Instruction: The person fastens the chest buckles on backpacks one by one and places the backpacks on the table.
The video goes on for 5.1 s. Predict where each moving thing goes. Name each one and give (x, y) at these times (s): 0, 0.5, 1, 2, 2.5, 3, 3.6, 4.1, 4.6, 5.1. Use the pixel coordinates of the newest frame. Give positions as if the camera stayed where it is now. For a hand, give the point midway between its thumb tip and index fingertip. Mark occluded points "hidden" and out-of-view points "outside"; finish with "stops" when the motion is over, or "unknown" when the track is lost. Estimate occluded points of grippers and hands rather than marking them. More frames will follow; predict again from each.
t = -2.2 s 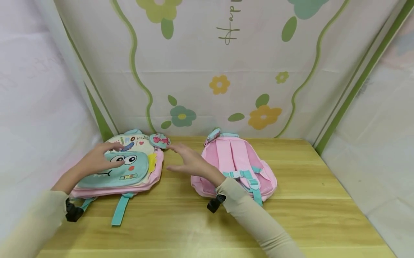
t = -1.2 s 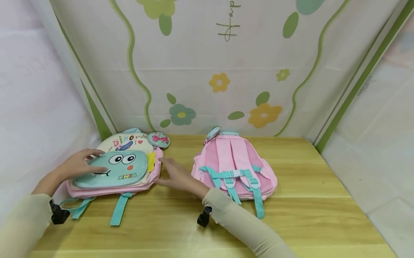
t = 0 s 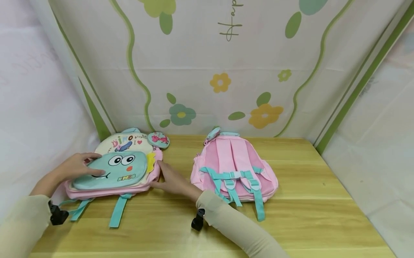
pink and teal cartoon dinosaur backpack: (116, 166) (116, 165) (118, 166) (128, 166) (133, 165) (139, 165) (145, 164) (149, 163) (155, 161) (157, 161)
left hand: (99, 165) (99, 165) (101, 166) (111, 167) (116, 168) (123, 167) (130, 166) (134, 165) (139, 164) (141, 164)
right hand: (150, 173) (150, 173) (152, 173) (160, 167) (162, 163) (165, 159) (168, 153) (170, 147) (170, 142) (167, 139)

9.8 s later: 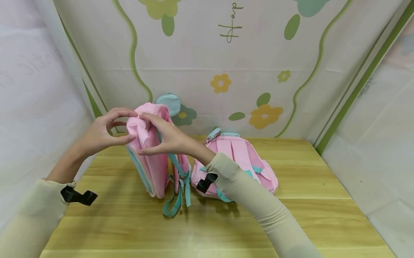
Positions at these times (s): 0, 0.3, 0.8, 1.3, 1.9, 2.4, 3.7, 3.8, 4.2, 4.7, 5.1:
pink and teal cartoon dinosaur backpack: (154, 150) (151, 151) (145, 151) (141, 150) (139, 150) (137, 150) (132, 150) (131, 150) (128, 150) (125, 152) (124, 153)
left hand: (133, 128) (129, 129) (119, 130) (114, 131) (110, 131) (109, 132) (101, 134) (100, 135) (96, 137) (88, 140) (86, 142)
right hand: (137, 135) (141, 136) (147, 140) (160, 144) (163, 156) (160, 163) (151, 172) (150, 173) stops

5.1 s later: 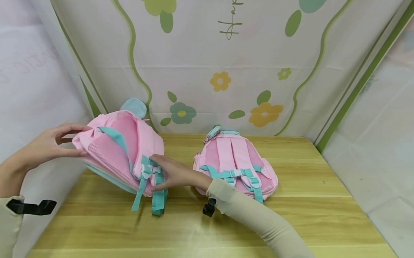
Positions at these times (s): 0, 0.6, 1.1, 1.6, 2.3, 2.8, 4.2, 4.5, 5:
pink and teal cartoon dinosaur backpack: (122, 152) (121, 155) (123, 157) (132, 160) (140, 161) (145, 161) (149, 162) stops
left hand: (84, 142) (82, 147) (81, 151) (90, 157) (98, 162) (105, 166) (111, 173) stops
right hand: (148, 174) (148, 175) (149, 176) (154, 177) (160, 176) (164, 175) stops

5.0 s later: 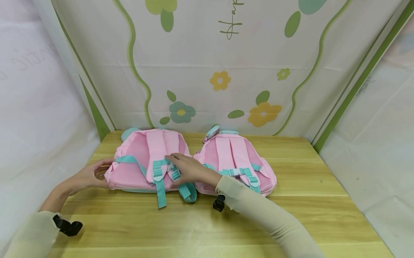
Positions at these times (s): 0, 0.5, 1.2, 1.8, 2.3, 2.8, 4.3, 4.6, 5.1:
left hand: (111, 173) (112, 174) (115, 163) (143, 159) (164, 163) (168, 163) (169, 163) (166, 162) (162, 162)

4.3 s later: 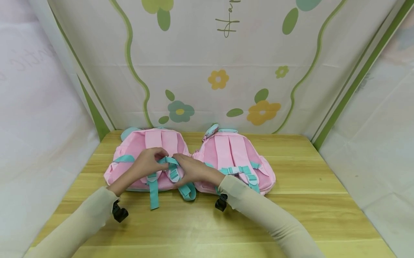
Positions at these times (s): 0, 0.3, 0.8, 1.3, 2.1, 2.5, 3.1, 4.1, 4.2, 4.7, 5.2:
left hand: (168, 162) (164, 161) (161, 161) (155, 162) (154, 161) (151, 160) (146, 161) stops
right hand: (170, 172) (170, 173) (170, 173) (170, 173) (170, 173) (168, 173) (160, 171) (155, 170) stops

